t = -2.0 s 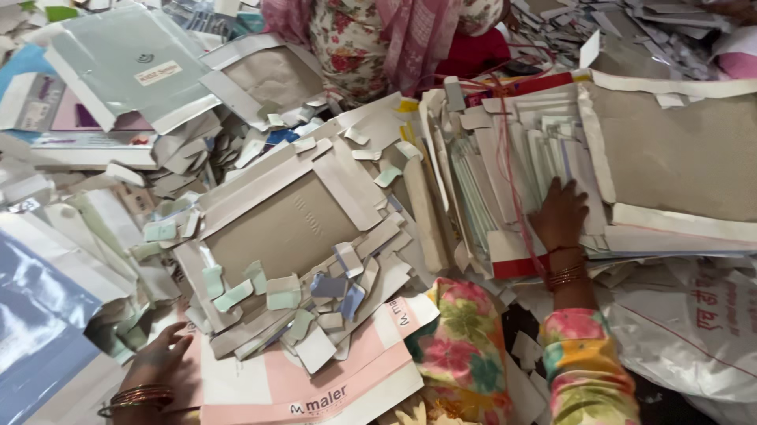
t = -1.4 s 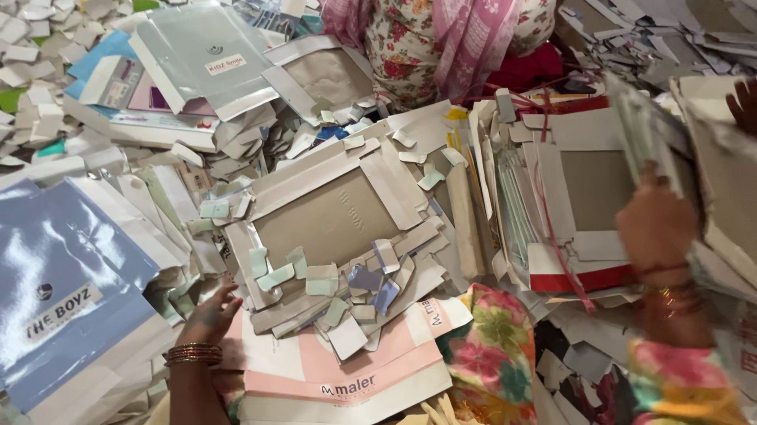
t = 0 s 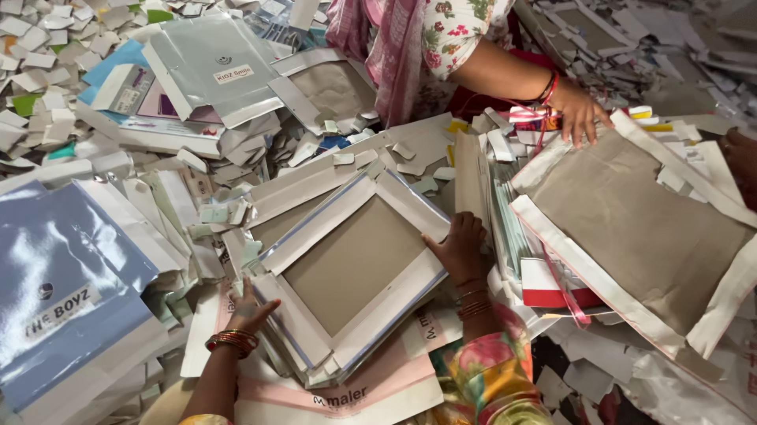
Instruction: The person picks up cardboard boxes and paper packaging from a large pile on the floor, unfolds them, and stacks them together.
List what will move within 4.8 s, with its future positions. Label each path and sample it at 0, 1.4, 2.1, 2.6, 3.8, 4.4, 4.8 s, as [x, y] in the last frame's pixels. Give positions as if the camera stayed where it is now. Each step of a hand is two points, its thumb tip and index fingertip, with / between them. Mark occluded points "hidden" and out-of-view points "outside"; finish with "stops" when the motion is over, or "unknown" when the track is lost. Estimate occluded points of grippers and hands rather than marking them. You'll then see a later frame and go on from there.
blue THE BOYZ box: [352, 263] [315, 213] [294, 219] [307, 226] [334, 225] [307, 226] [246, 164]
left hand: [282, 299]/[243, 275] [356, 288]/[363, 295] [345, 288]/[348, 297] [342, 282]/[347, 296] [363, 293]/[369, 302] [343, 283]/[350, 301] [314, 242]/[319, 249]
right hand: [423, 239]/[454, 222] [351, 321]/[345, 305] [347, 310]/[344, 312] [344, 307]/[355, 310] [356, 312]/[350, 320] [344, 309]/[348, 316] [313, 257]/[312, 251]

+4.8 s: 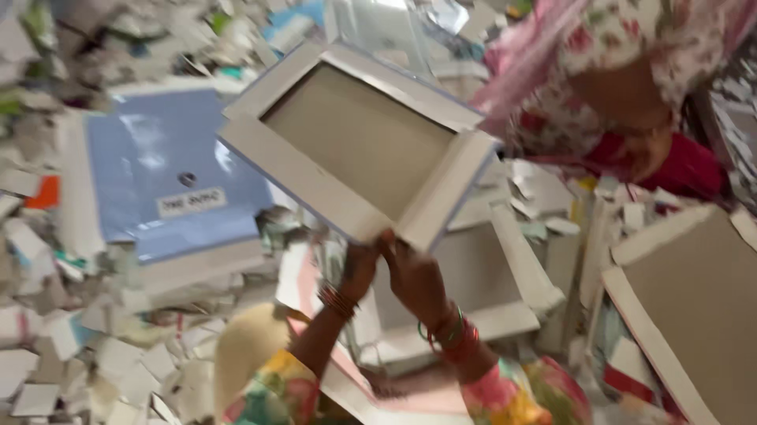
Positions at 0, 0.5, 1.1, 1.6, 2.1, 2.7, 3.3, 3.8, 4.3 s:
blue THE BOYZ box: [358, 144] [371, 209] [350, 190] [417, 172] [366, 192] [404, 187] [418, 200] [409, 225] [411, 218]
left hand: [386, 236]/[387, 244] [406, 249]/[406, 262] [392, 235]/[394, 231] [361, 231]/[380, 222] [383, 233]/[396, 246] [412, 271]/[415, 257] [374, 257]/[378, 254] [401, 276]/[403, 266] [392, 266]/[395, 256]
right hand: [390, 250]/[390, 244] [403, 274]/[401, 266] [413, 305]/[419, 292] [446, 280]/[456, 254] [404, 265]/[397, 247] [460, 245]/[439, 239] [424, 274]/[400, 266] [468, 277]/[451, 271] [435, 276]/[431, 272]

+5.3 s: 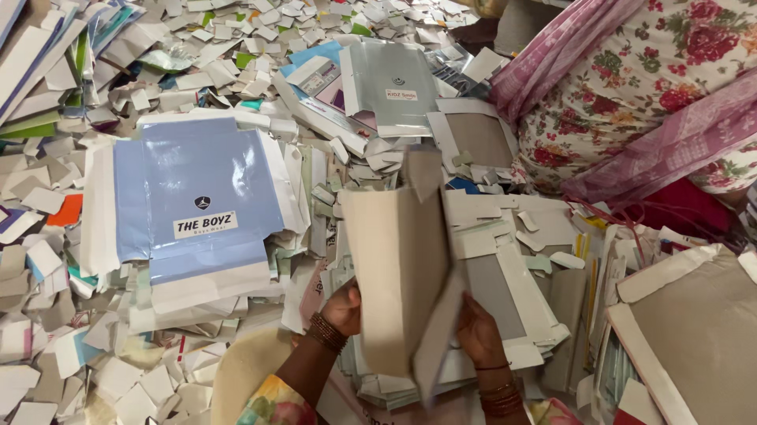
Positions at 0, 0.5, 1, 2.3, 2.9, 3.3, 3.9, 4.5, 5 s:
blue THE BOYZ box: [408, 272] [414, 226] [381, 238] [416, 227] [437, 231] [455, 212] [450, 218] [417, 190] [446, 203]
left hand: [358, 298]/[389, 273] [421, 293]/[423, 268] [429, 299]/[423, 296] [380, 259]/[330, 260] [392, 276]/[392, 259] [388, 271]/[393, 249] [381, 265]/[385, 249] [357, 250]/[360, 239] [381, 260]/[387, 250]
right hand: [471, 291]/[462, 287] [449, 313]/[454, 292] [446, 310]/[451, 284] [440, 333]/[439, 324] [488, 306]/[527, 280] [490, 299]/[506, 285] [485, 320]/[505, 286] [498, 322]/[495, 304] [410, 326]/[411, 313]

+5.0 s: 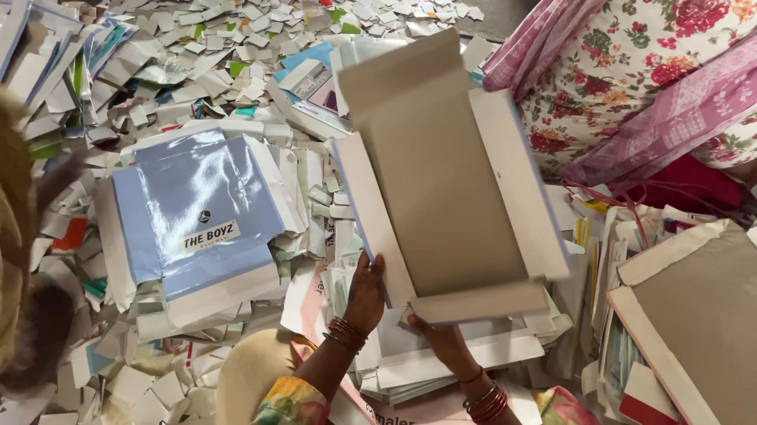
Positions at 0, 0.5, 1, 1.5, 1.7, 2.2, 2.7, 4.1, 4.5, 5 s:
blue THE BOYZ box: [444, 195] [435, 188] [459, 233] [479, 228] [481, 240] [545, 227] [556, 233] [176, 221] stops
white patterned THE BOYZ box with grey inside: [450, 336] [450, 336] [450, 336] [450, 336] [450, 336] [450, 336] [450, 336] [450, 336] [420, 300] [409, 287]
left hand: [380, 257]/[386, 246] [366, 252]/[369, 242] [376, 256]/[384, 249] [360, 253]/[352, 238] [356, 245]/[367, 245] [390, 266]/[382, 225] [423, 312]/[449, 293] [245, 249]/[218, 246] [362, 283]/[352, 248] [357, 268]/[345, 236]
right hand: [416, 321]/[417, 308] [443, 336]/[438, 332] [495, 290]/[520, 268] [542, 294]/[538, 282] [576, 301]/[563, 287] [600, 307]/[609, 274] [574, 294]/[581, 273] [404, 350]/[405, 307] [428, 361]/[430, 307] [420, 365]/[414, 357]

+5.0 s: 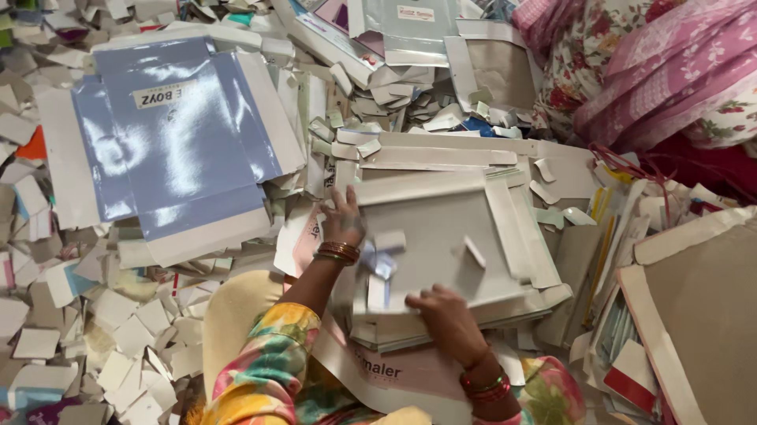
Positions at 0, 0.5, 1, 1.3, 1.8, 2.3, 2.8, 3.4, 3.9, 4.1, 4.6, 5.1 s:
white patterned THE BOYZ box with grey inside: [438, 246] [468, 225] [449, 217] [459, 224] [445, 218] [478, 173] [431, 173] [424, 187] [441, 191] [426, 179] stops
left hand: [357, 216]/[348, 182] [354, 211]/[332, 183] [363, 216]/[360, 208] [372, 193]/[369, 200] [305, 184]/[302, 171] [454, 293]/[455, 245] [380, 197]/[396, 197] [352, 175]/[368, 168] [355, 199]/[403, 193] [419, 246]/[425, 240] [414, 248]/[415, 246] [432, 254]/[438, 241]
right hand: [414, 317]/[409, 309] [510, 285]/[488, 258] [388, 298]/[398, 263] [373, 333]/[367, 315] [443, 292]/[442, 260] [452, 274]/[454, 252] [484, 251]/[502, 236] [495, 267]/[492, 255] [486, 265]/[496, 251] [471, 265]/[477, 253] [509, 255]/[520, 243] [416, 279]/[449, 244]

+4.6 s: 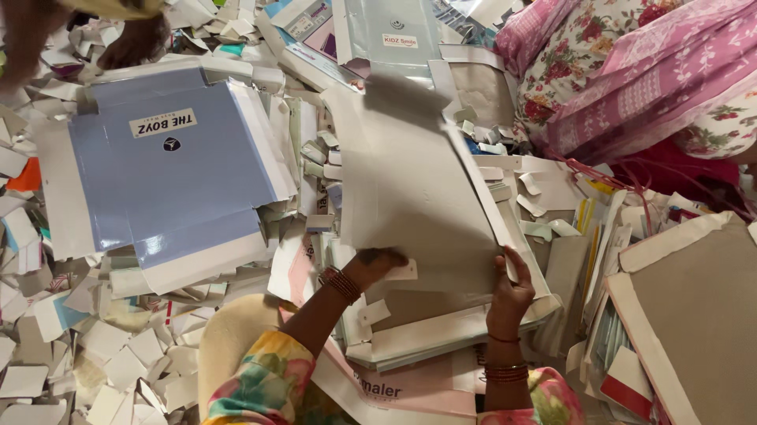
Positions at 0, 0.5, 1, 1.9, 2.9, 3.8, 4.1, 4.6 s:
white patterned THE BOYZ box with grey inside: [416, 195] [414, 195] [396, 186] [506, 222] [281, 102] [166, 168] stops
white-edged box with brown inside: [435, 302] [435, 302] [435, 302] [435, 302] [435, 302] [447, 275] [451, 253] [492, 224]
left hand: [406, 259]/[407, 258] [424, 264]/[429, 252] [384, 236]/[392, 238] [381, 213]/[388, 220] [224, 196]/[208, 190] [371, 245]/[353, 227] [358, 246]/[357, 214] [365, 235]/[332, 206]
right hand: [499, 262]/[509, 249] [409, 289]/[440, 254] [459, 295]/[459, 286] [563, 272]/[549, 253] [499, 292]/[493, 253] [399, 329]/[406, 299] [429, 317]/[425, 308] [492, 272]/[498, 280]

